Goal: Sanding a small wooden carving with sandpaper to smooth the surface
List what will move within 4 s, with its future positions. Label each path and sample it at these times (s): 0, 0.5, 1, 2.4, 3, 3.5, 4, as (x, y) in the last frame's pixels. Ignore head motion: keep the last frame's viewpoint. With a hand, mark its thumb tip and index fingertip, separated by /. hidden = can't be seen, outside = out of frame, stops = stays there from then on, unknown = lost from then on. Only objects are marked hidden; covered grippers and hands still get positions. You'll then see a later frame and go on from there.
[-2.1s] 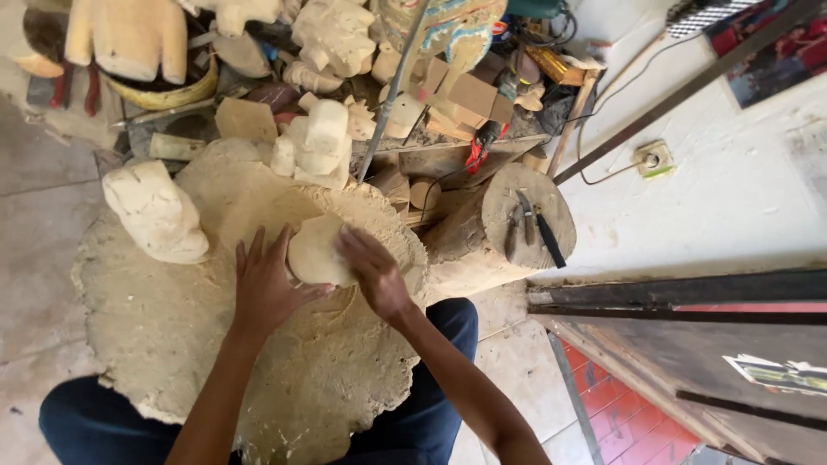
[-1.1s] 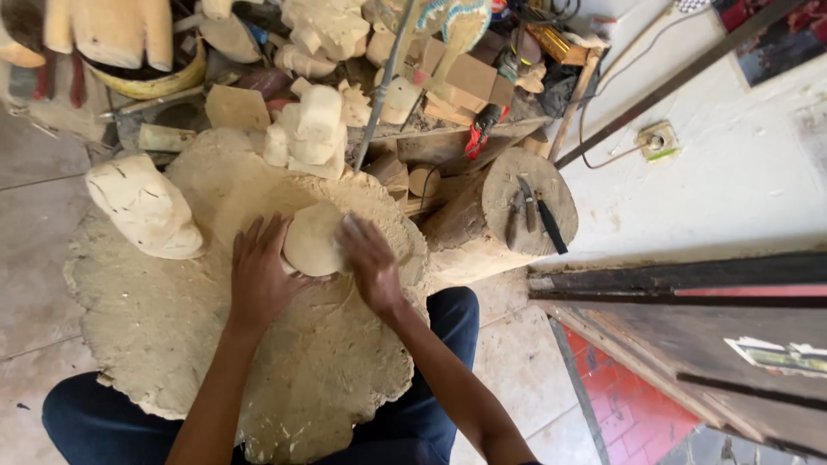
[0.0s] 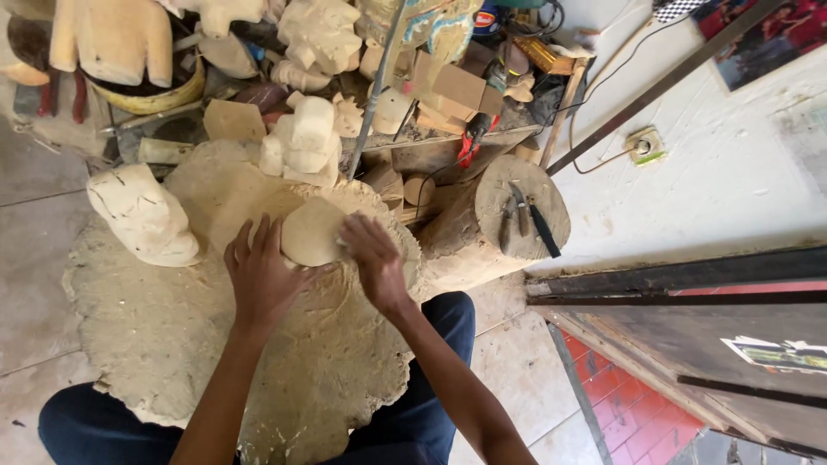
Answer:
small pale wooden carving: (311, 234) (326, 234) (304, 243) (299, 240) (301, 229) (298, 232) (282, 228)
folded piece of sandpaper: (342, 238) (303, 251) (330, 221) (323, 212) (298, 245) (316, 252) (305, 227)
left hand: (327, 268)/(279, 219) (322, 278)/(289, 230) (303, 278)/(285, 222) (319, 268)/(277, 210) (320, 270)/(278, 220) (316, 276)/(276, 216) (312, 257)/(262, 212)
right hand: (345, 246)/(339, 233) (301, 272)/(291, 257) (319, 246)/(314, 230) (323, 231)/(312, 219) (303, 262)/(288, 256) (322, 268)/(308, 263) (300, 247)/(292, 228)

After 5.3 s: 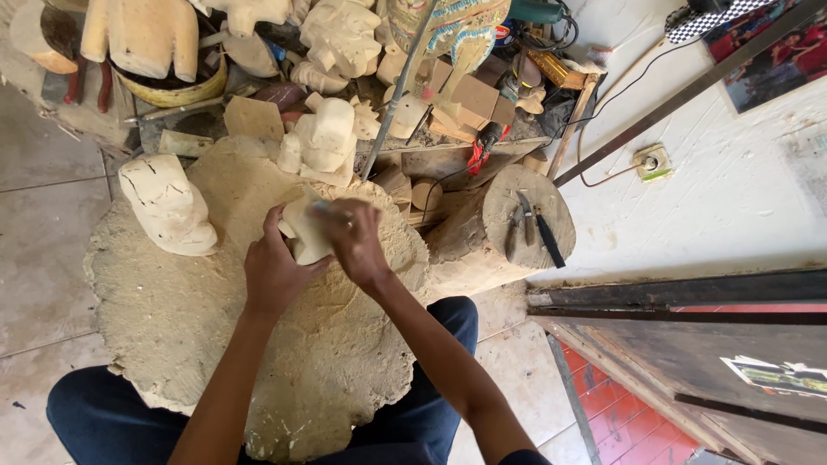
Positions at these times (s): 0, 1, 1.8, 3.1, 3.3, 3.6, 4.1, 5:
small pale wooden carving: (305, 230) (313, 229) (305, 233) (310, 230) (306, 230) (306, 225) (308, 231) (313, 245)
folded piece of sandpaper: (322, 209) (369, 210) (319, 211) (333, 234) (343, 232) (358, 230) (381, 226) (350, 240)
left hand: (328, 259)/(283, 210) (328, 260)/(281, 208) (329, 265)/(286, 212) (322, 228)/(273, 221) (314, 229)/(262, 207) (317, 228)/(282, 181) (319, 232)/(277, 183) (309, 275)/(304, 215)
right hand: (302, 257)/(292, 235) (363, 222)/(352, 214) (321, 239)/(307, 228) (331, 253)/(321, 245) (349, 240)/(338, 230) (374, 232)/(365, 221) (395, 222)/(386, 215) (353, 248)/(345, 241)

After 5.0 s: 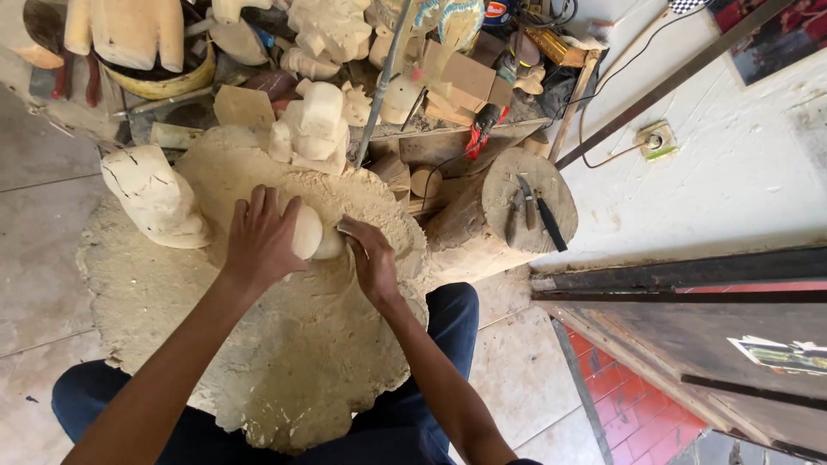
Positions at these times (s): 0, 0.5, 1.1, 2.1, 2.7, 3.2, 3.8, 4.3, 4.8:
folded piece of sandpaper: (344, 229) (343, 215) (337, 223) (333, 231) (336, 218) (337, 213) (330, 224) (328, 210) (336, 218)
left hand: (305, 265)/(297, 204) (328, 249)/(291, 198) (324, 246)/(287, 198) stops
right hand: (347, 237)/(339, 230) (343, 223)/(334, 212) (342, 232)/(330, 221) (339, 237)/(328, 230) (338, 223)/(329, 217) (343, 220)/(329, 215) (333, 229)/(322, 223) (334, 209)/(323, 206) (339, 225)/(331, 216)

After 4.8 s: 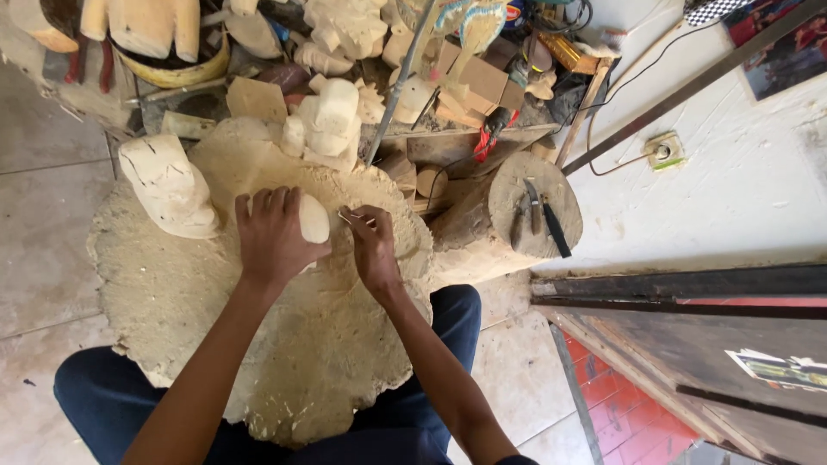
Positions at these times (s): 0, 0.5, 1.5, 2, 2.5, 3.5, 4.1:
small pale wooden carving: (314, 222) (309, 222) (302, 248) (322, 220) (310, 225) (316, 232) (300, 223)
folded piece of sandpaper: (346, 216) (345, 223) (355, 226) (356, 204) (343, 228) (345, 224) (335, 242)
left hand: (330, 238)/(296, 195) (330, 234)/(291, 190) (332, 233)/(311, 214) (347, 254)/(315, 186) (293, 231)/(293, 206) (294, 233)/(306, 211) (289, 251)/(296, 199)
right hand: (348, 223)/(342, 214) (351, 229)/(343, 219) (362, 229)/(354, 215) (360, 213)/(354, 196) (350, 235)/(343, 225) (351, 230)/(341, 220) (343, 249)/(331, 239)

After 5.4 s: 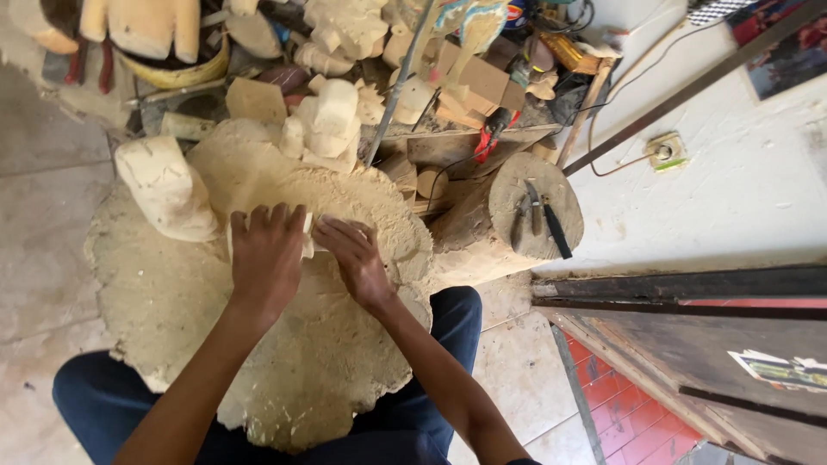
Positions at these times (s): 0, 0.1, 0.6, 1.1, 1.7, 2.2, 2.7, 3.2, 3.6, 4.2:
folded piece of sandpaper: (319, 227) (335, 225) (329, 228) (319, 231) (338, 217) (333, 227) (315, 237) (320, 229) (325, 226) (338, 211)
right hand: (328, 245)/(313, 236) (343, 231)/(332, 219) (335, 240)/(323, 225) (326, 247)/(311, 233) (341, 227)/(331, 214) (337, 241)/(325, 226) (321, 251)/(309, 244) (330, 248)/(314, 239) (332, 243)/(319, 229) (345, 221)/(333, 214)

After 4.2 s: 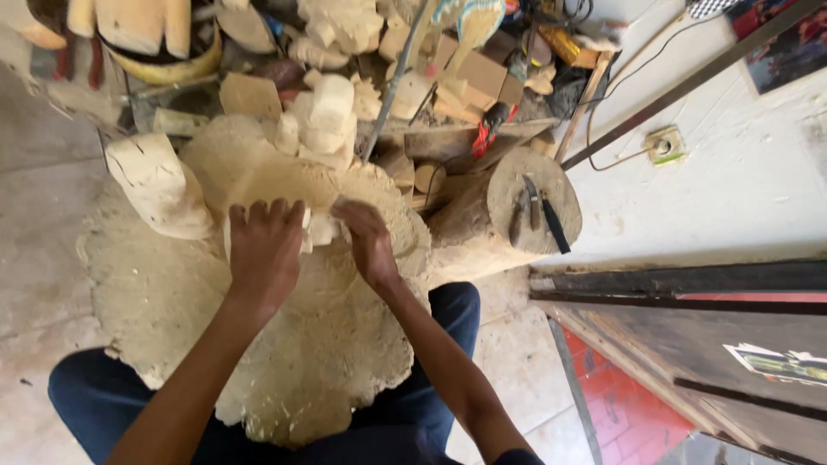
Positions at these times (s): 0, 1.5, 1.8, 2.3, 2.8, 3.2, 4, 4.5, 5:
small pale wooden carving: (310, 229) (291, 228) (304, 220) (309, 212) (309, 214) (301, 216) (324, 208) (317, 239) (314, 242)
folded piece of sandpaper: (339, 209) (363, 214) (364, 213) (328, 206) (333, 194) (371, 199) (362, 200) (340, 240) (333, 220)
left hand: (284, 236)/(295, 212) (277, 260)/(279, 203) (304, 254)/(289, 198) (333, 233)/(311, 181) (330, 233)/(302, 187) (318, 235)/(298, 188) (326, 249)/(329, 201) (334, 270)/(300, 194) (337, 273)/(298, 198)
right hand: (345, 219)/(333, 213) (369, 222)/(359, 208) (373, 220)/(358, 205) (324, 223)/(318, 209) (331, 210)/(320, 202) (362, 195)/(355, 184) (367, 207)/(355, 196) (343, 246)/(334, 240) (333, 246)/(322, 211)

